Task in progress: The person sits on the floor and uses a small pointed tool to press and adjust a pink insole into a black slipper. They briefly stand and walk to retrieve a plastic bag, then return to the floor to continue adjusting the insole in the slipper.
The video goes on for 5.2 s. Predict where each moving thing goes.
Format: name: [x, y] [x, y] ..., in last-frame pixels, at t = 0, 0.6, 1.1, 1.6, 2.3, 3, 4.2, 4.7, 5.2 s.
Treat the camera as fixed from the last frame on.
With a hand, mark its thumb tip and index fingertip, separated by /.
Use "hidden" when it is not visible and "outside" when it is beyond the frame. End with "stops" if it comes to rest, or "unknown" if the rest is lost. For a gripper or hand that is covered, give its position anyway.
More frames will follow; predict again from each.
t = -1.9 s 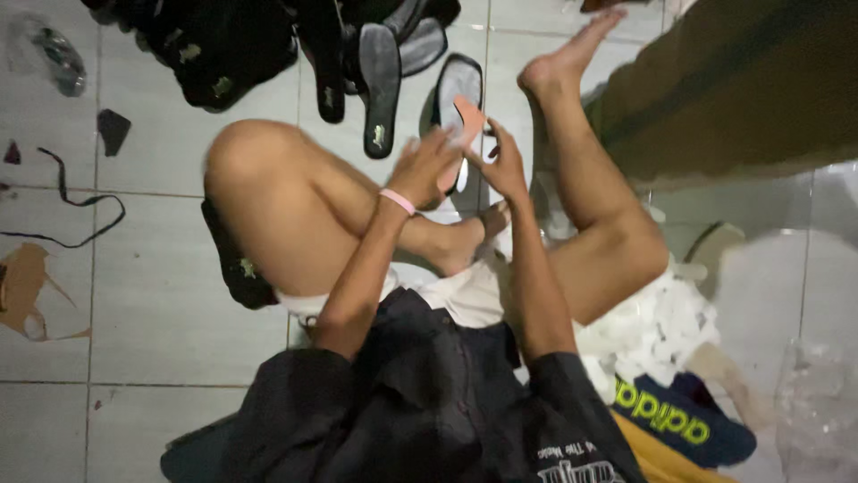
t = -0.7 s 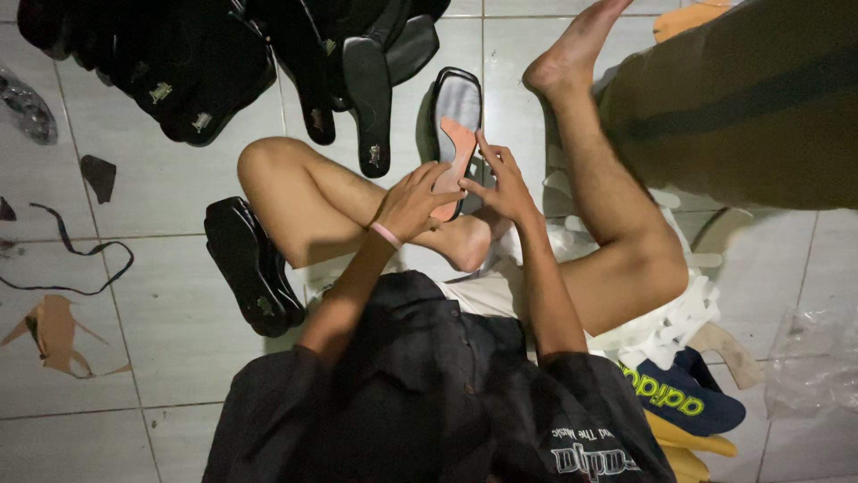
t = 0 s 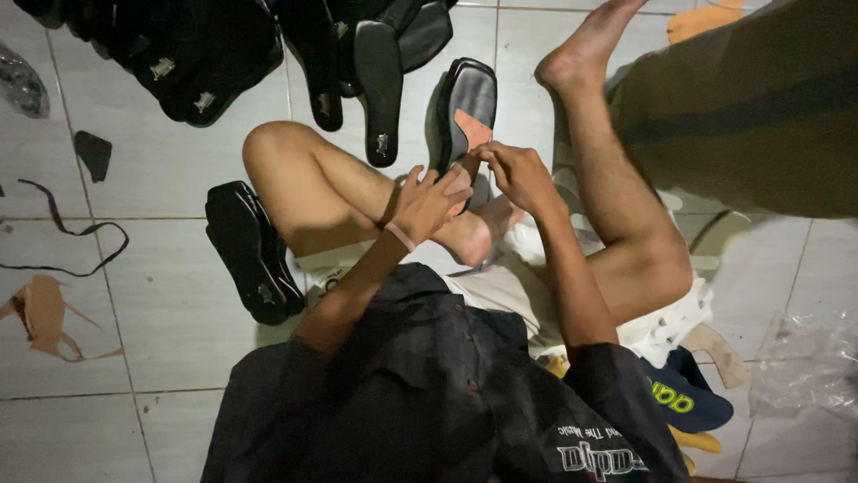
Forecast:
pink insole-shaped piece: [469, 150] [468, 151] [423, 114] [432, 111] [465, 154] [465, 157] [464, 147] [416, 102] [465, 158]
small pointed tool: [480, 149] [513, 143] [539, 138] [541, 148] hidden hidden [499, 118] [522, 134] [512, 137]
black slipper sole: [469, 127] [469, 127] [424, 93] [371, 87] stops
black slipper sole with tan underside: hidden hidden [465, 130] [465, 130] [465, 130] [465, 130] [466, 125] [385, 56] [423, 90]
left hand: [449, 219]/[469, 191] [470, 216]/[472, 189] [413, 159]/[415, 141] [418, 139]/[415, 129] [447, 219]/[467, 171] [451, 222]/[468, 190] [466, 183]/[464, 174] [421, 153]/[404, 133] [458, 221]/[469, 180]
right hand: [485, 153]/[476, 149] [477, 124]/[469, 115] [573, 141]/[559, 138] [576, 140]/[561, 143] [473, 177]/[484, 123] [499, 146]/[513, 115] [522, 121]/[509, 117] [554, 140]/[540, 138] [475, 174]/[490, 126]

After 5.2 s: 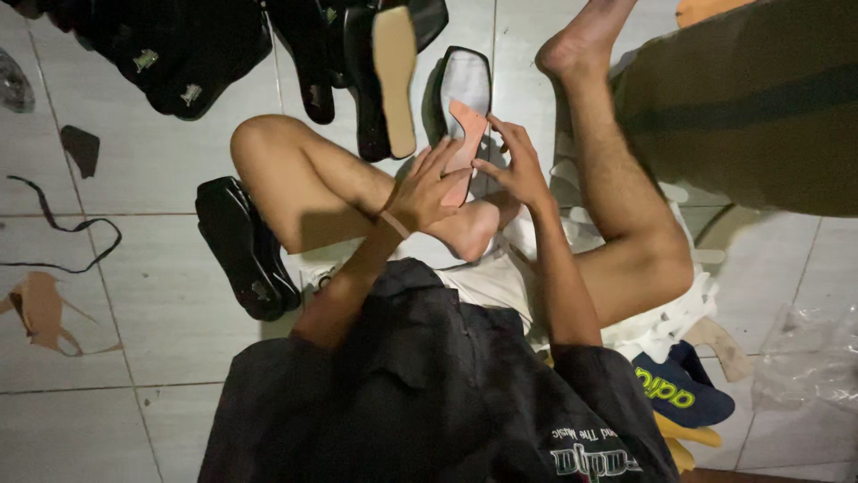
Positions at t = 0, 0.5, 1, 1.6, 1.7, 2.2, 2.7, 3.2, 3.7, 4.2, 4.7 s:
pink insole-shaped piece: [464, 149] [465, 150] [467, 149] [469, 145] [470, 147] [395, 111] [457, 135] [459, 138] [462, 145] [462, 149] [468, 141]
small pointed tool: [513, 126] [503, 129] [494, 131] [475, 122] [487, 122] [543, 124] [517, 135] hidden hidden hidden [468, 145]
black slipper sole: [464, 121] [464, 121] [464, 121] [464, 121] [464, 121] [414, 94] stops
left hand: [457, 214]/[468, 171] [451, 217]/[470, 178] [451, 216]/[472, 184] [455, 213]/[474, 184] [461, 211]/[472, 185] [392, 153]/[384, 136] [452, 181]/[436, 149] [435, 203]/[453, 162] [437, 213]/[465, 178] [439, 209]/[463, 182] [443, 208]/[465, 183]
right hand: [474, 166]/[489, 115] [474, 166]/[488, 116] [507, 128]/[496, 128] [482, 123]/[480, 124] [471, 119]/[464, 109] [577, 129]/[561, 124] [539, 129]/[526, 134] [480, 151]/[485, 117] [474, 159]/[484, 117] [483, 151]/[494, 121] [476, 146]/[469, 140]

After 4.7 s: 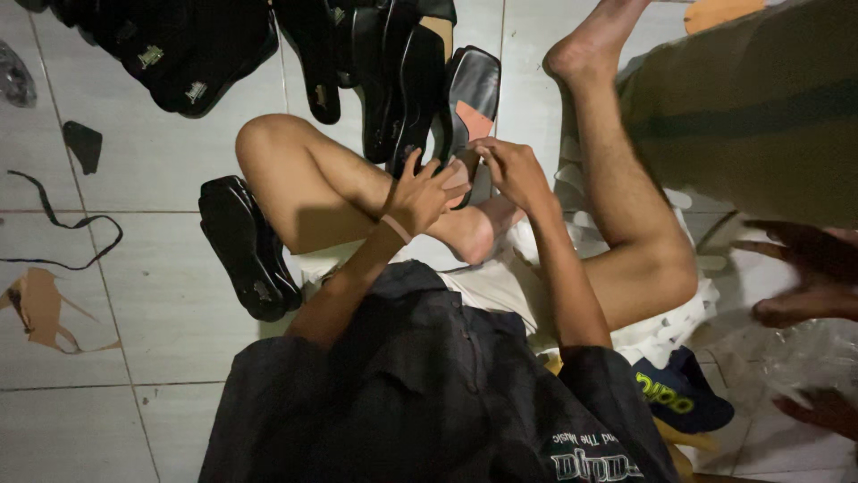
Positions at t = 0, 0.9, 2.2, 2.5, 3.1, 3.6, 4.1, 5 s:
small pointed tool: [472, 148] [527, 138] hidden hidden hidden hidden hidden [474, 141]
black slipper sole: [471, 118] [464, 116] [364, 77] stops
left hand: [446, 210]/[468, 186] [452, 175]/[444, 155] [446, 210]/[464, 174] [442, 210]/[465, 177] [439, 213]/[458, 180] [440, 213]/[459, 186] [446, 210]/[466, 187] [446, 205]/[470, 183]
right hand: [480, 149]/[473, 143] [562, 144]/[547, 139] [464, 163]/[483, 111] [463, 174]/[483, 112] [462, 176]/[482, 112] [461, 179]/[479, 116] [531, 129]/[547, 105] [488, 142]/[479, 139]

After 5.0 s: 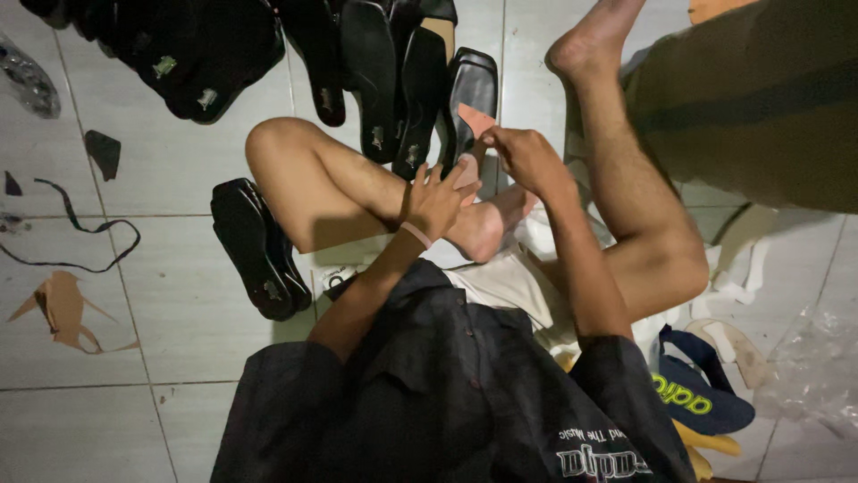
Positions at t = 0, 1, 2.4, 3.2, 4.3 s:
pink insole-shaped piece: [473, 148] [444, 134] [476, 150] [469, 153] [469, 151]
small pointed tool: [480, 140] [536, 124] hidden hidden hidden
black slipper sole: [471, 118] [463, 120] [411, 101] stops
left hand: [454, 205]/[478, 183] [449, 157]/[431, 141] [454, 215]/[463, 164] [446, 211]/[474, 187] [448, 208]/[472, 188]
right hand: [494, 141]/[485, 137] [571, 124]/[556, 121] [476, 162]/[516, 109] [470, 168]/[486, 119] [468, 166]/[485, 116]

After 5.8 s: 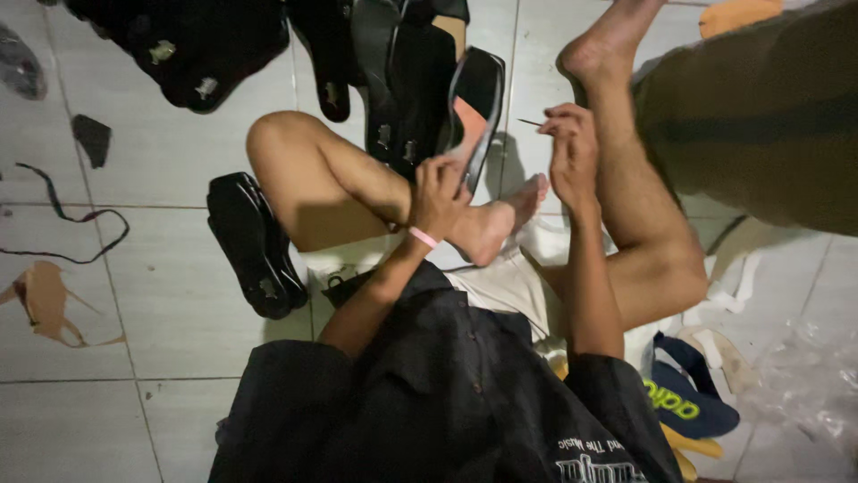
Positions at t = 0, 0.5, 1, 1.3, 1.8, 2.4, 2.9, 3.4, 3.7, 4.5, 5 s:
pink insole-shaped piece: [468, 142] [474, 147] [470, 153] [470, 153] [470, 152] [473, 150] [475, 151] [465, 139] [406, 109] [401, 76] [455, 140]
small pointed tool: [531, 122] hidden hidden hidden hidden [497, 143] [477, 144] [491, 138] [500, 135] hidden hidden
black slipper sole: [473, 118] [423, 101] stops
black slipper sole: hidden [475, 118] [475, 118] [475, 118] [475, 118] [475, 118] [475, 118] [474, 113] [405, 49] stops
left hand: [465, 184]/[460, 162] [477, 186]/[476, 161] [453, 208]/[473, 176] [453, 209]/[477, 184] [450, 208]/[474, 185] [450, 208]/[475, 185] [455, 207]/[477, 185] [471, 171]/[456, 140] [418, 135]/[408, 108] [424, 101]/[412, 67] [442, 195]/[458, 140]
right hand: [566, 125]/[546, 131] [544, 130]/[531, 141] [475, 165]/[489, 115] [477, 163]/[489, 114] [496, 136]/[505, 112] [519, 135]/[503, 136] [495, 149]/[483, 143] [546, 138]/[531, 138] [523, 138]/[509, 124] [501, 121]/[493, 114] [465, 146]/[489, 94]

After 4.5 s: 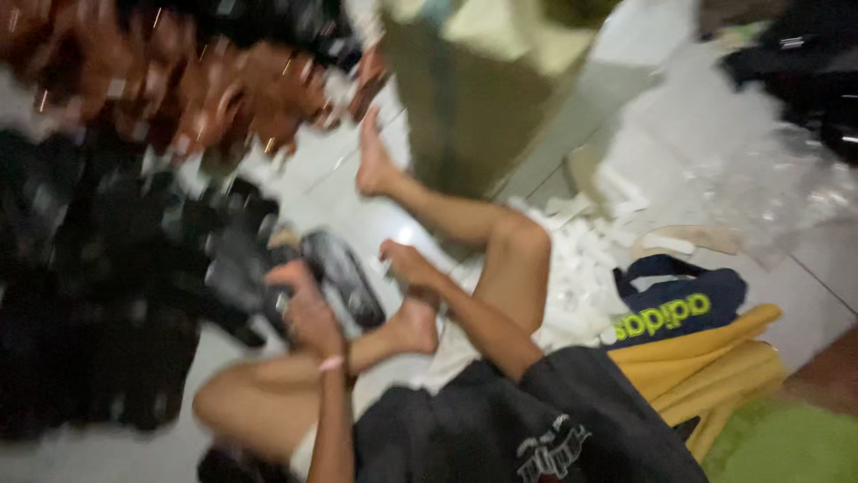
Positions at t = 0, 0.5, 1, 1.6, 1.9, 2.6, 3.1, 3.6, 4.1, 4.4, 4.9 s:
pink insole-shaped piece: [295, 286] [364, 287] [366, 278] [369, 278] [371, 278] [379, 270] [375, 264] [362, 268] [268, 291] [385, 269] [381, 276]
small pointed tool: hidden hidden hidden hidden hidden [371, 266] [392, 241] [413, 217] [402, 234] [404, 245] hidden
black slipper sole: [342, 278] [342, 278] [342, 278] [342, 278] [342, 278] [342, 278] [342, 278] [344, 266] [276, 261] [283, 263] [283, 263]
left hand: [323, 285]/[297, 275] [394, 327]/[368, 285] [393, 317]/[378, 281] [395, 322]/[386, 284] [395, 321]/[388, 285] [402, 315]/[392, 286] [406, 313]/[395, 283] [382, 286]/[365, 280] [294, 308]/[276, 303] [398, 290]/[379, 282] [410, 315]/[395, 280]
right hand: [375, 251]/[369, 252] [370, 285]/[354, 245] [376, 294]/[348, 247] [380, 292]/[354, 247] [383, 293]/[359, 248] [374, 259]/[371, 263] [365, 251]/[364, 252] [430, 202]/[421, 206] [413, 215]/[409, 222] [397, 226]/[396, 232] [380, 281]/[360, 246]

